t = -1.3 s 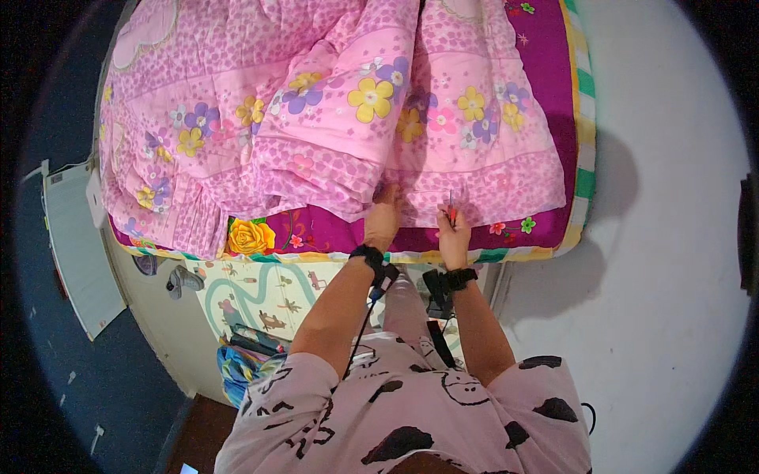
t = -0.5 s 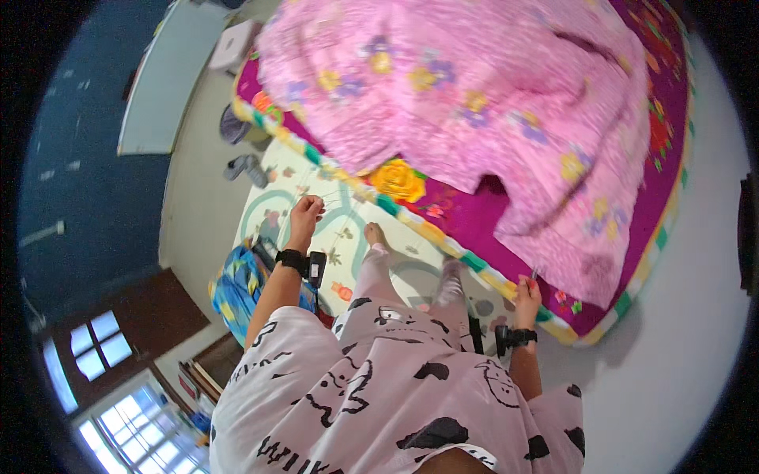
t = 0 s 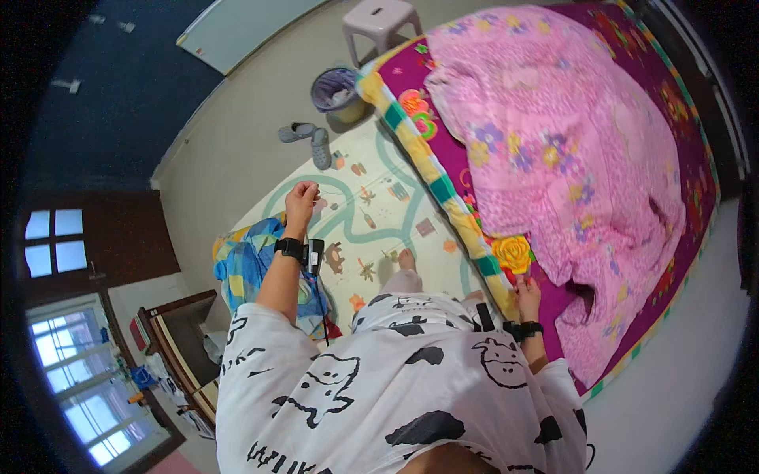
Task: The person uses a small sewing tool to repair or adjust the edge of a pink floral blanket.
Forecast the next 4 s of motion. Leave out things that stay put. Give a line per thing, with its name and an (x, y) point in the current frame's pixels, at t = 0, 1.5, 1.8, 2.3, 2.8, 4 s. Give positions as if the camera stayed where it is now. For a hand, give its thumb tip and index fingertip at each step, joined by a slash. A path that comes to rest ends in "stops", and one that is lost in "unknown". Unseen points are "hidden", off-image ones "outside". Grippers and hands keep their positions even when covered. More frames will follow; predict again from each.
pink floral blanket: (569, 166) (569, 166) (569, 166) (569, 166) (569, 166) (606, 289)
small red-handled thread snips: (522, 276) (456, 197) (453, 222) (466, 360) (483, 390) hidden
left hand: (314, 183)/(316, 185) (305, 62)/(303, 65) (327, 81)/(322, 84) (444, 182)/(441, 184) (548, 284)/(540, 282) (561, 240)/(554, 247)
right hand: (521, 277)/(518, 281) (447, 198)/(444, 201) (442, 218)/(450, 224) (467, 355)/(467, 351) (487, 384)/(483, 383) (581, 406)/(576, 404)

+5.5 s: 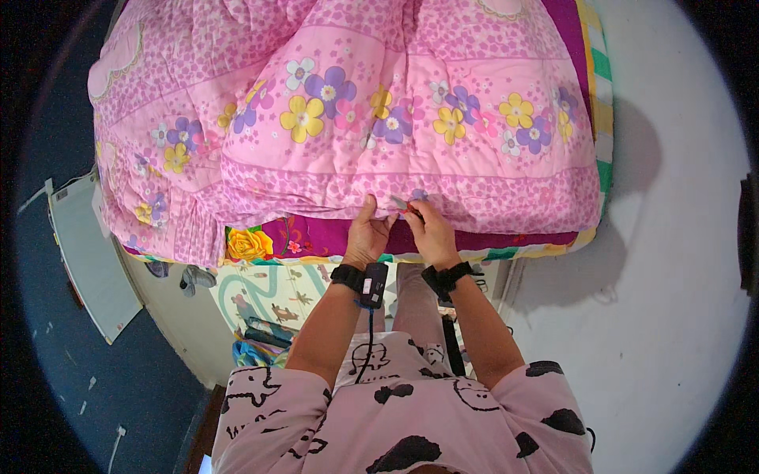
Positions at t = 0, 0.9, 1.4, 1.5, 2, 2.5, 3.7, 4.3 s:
pink floral blanket: (338, 118) (342, 118) (349, 118) (350, 118) (352, 117) (354, 117) (361, 121) (377, 117)
small red-handled thread snips: (406, 207) (438, 213) (439, 209) (435, 211) (437, 212) (443, 205) (493, 228) (469, 211)
left hand: (367, 196)/(381, 193) (370, 195)/(381, 195) (399, 196)/(407, 195) (397, 196)/(407, 196) (396, 199)/(403, 197) (397, 199)/(406, 198) (436, 208)/(440, 209) (435, 205)/(439, 204)
right hand: (408, 216)/(413, 206) (431, 220)/(434, 207) (437, 216)/(442, 208) (434, 217)/(439, 210) (436, 219)/(438, 212) (439, 212)/(444, 204) (494, 236)/(497, 226) (472, 219)/(476, 210)

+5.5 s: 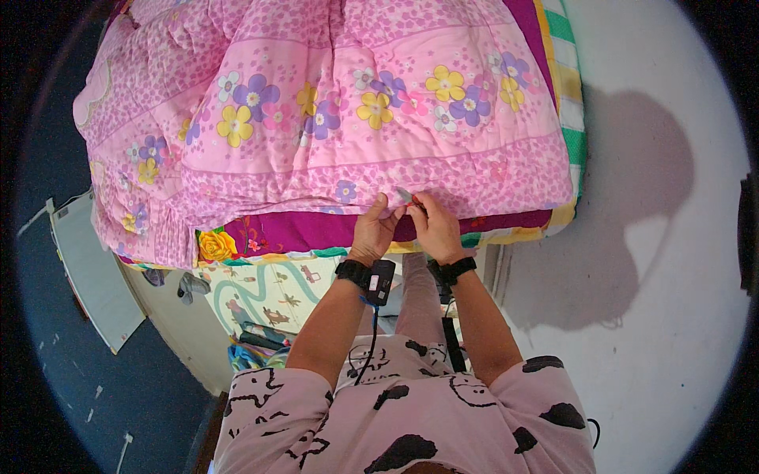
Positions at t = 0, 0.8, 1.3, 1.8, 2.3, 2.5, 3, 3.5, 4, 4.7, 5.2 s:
small red-handled thread snips: (413, 200) (420, 198) (434, 213) (396, 210) (377, 197) (376, 197) (382, 198) (393, 192) (448, 187) (460, 176) (406, 202)
left hand: (379, 194)/(391, 194) (383, 189)/(390, 194) (385, 190)/(392, 191) (341, 189)/(356, 187) (348, 195)/(360, 191) (344, 195)/(365, 191) (348, 195)/(360, 195) (349, 194)/(360, 188) (342, 201)/(354, 203) (343, 202)/(354, 201) (376, 215)/(382, 216)
right hand: (412, 209)/(418, 198) (417, 206)/(422, 193) (434, 217)/(429, 209) (392, 217)/(395, 207) (376, 205)/(382, 195) (375, 207)/(381, 196) (380, 208)/(387, 196) (391, 200)/(396, 190) (441, 192)/(445, 183) (441, 179)/(443, 182) (398, 201)/(405, 192)

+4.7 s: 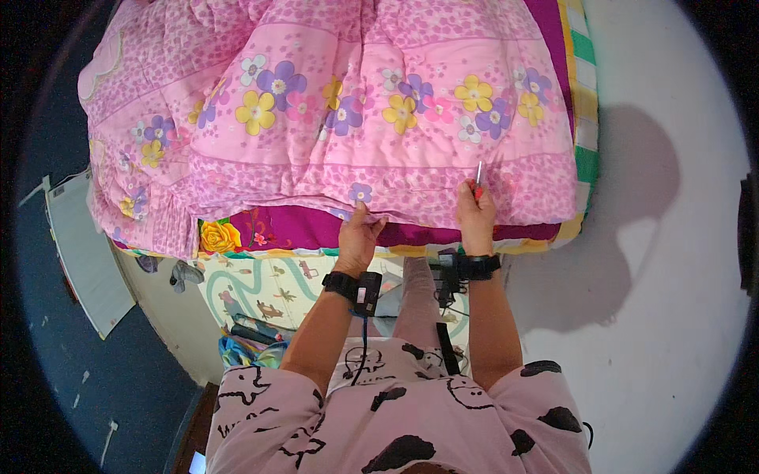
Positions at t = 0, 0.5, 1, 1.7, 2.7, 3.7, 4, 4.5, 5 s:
pink floral blanket: (323, 111) (329, 110) (329, 111) (331, 110) (335, 108) (343, 112) stops
small red-handled thread snips: (478, 185) (421, 206) (422, 205) (424, 223) (489, 214) (463, 208) (463, 208) (464, 210) (473, 210)
left hand: (358, 202)/(369, 201) (392, 217)/(397, 219) (400, 203)/(401, 176) (403, 199)/(386, 166) (331, 225)/(335, 223) (435, 198)/(441, 195) (434, 199)/(440, 194) (434, 201)/(442, 198) (442, 204)/(443, 196)
right hand: (460, 187)/(461, 190) (414, 205)/(421, 196) (422, 203)/(426, 196) (422, 229)/(429, 225) (489, 218)/(483, 216) (461, 214)/(467, 207) (462, 215)/(466, 208) (462, 216)/(467, 209) (465, 218)/(473, 208)

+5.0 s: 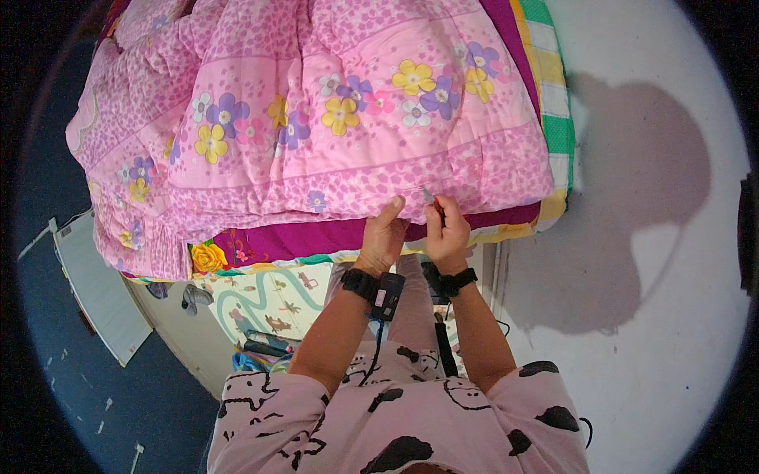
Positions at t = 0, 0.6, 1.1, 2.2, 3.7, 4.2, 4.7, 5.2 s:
pink floral blanket: (294, 124) (294, 124) (294, 125) (294, 124) (316, 118) stops
small red-handled thread snips: (433, 201) (424, 206) (430, 194) (424, 191) (462, 200) (462, 203) (458, 199) (457, 197)
left hand: (399, 200)/(402, 191) (398, 200)/(400, 192) (398, 200)/(397, 191) (398, 202)/(396, 191) (426, 200)/(435, 194) stops
right hand: (425, 211)/(434, 199) (423, 216)/(430, 207) (426, 201)/(435, 195) (420, 199)/(429, 190) (460, 206)/(467, 203) stops

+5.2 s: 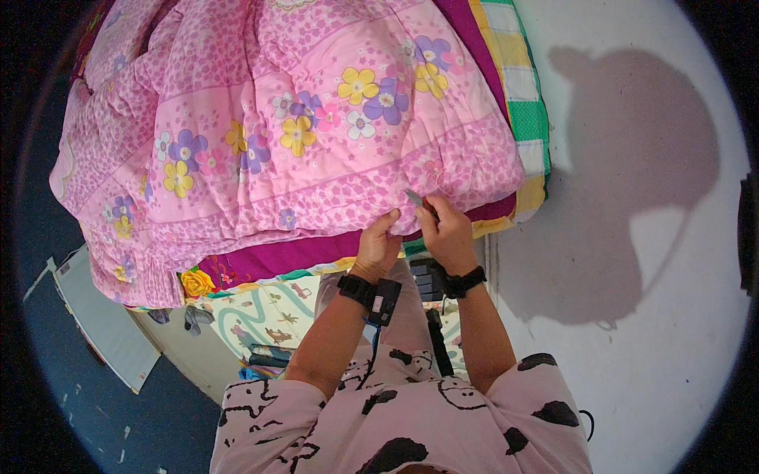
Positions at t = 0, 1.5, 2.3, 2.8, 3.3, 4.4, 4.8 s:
pink floral blanket: (269, 140) (266, 141) (267, 139) (267, 139) (267, 139) (282, 128) (295, 118)
small red-handled thread snips: (421, 201) (427, 197) (422, 219) (420, 224) (463, 205) (515, 164) (509, 165)
piece of white thread: hidden hidden (408, 232) (417, 224) (407, 255) hidden hidden
left hand: (392, 211)/(400, 199) (392, 210)/(400, 203) (386, 233)/(391, 233) (409, 239)/(410, 231) (400, 289)/(398, 286) (430, 189)/(416, 144) (458, 181)/(458, 162)
right hand: (421, 210)/(427, 206) (436, 195)/(421, 209) (431, 218)/(421, 228) (431, 234)/(422, 239) (461, 212)/(460, 210) (508, 160)/(513, 160) (504, 162)/(508, 159)

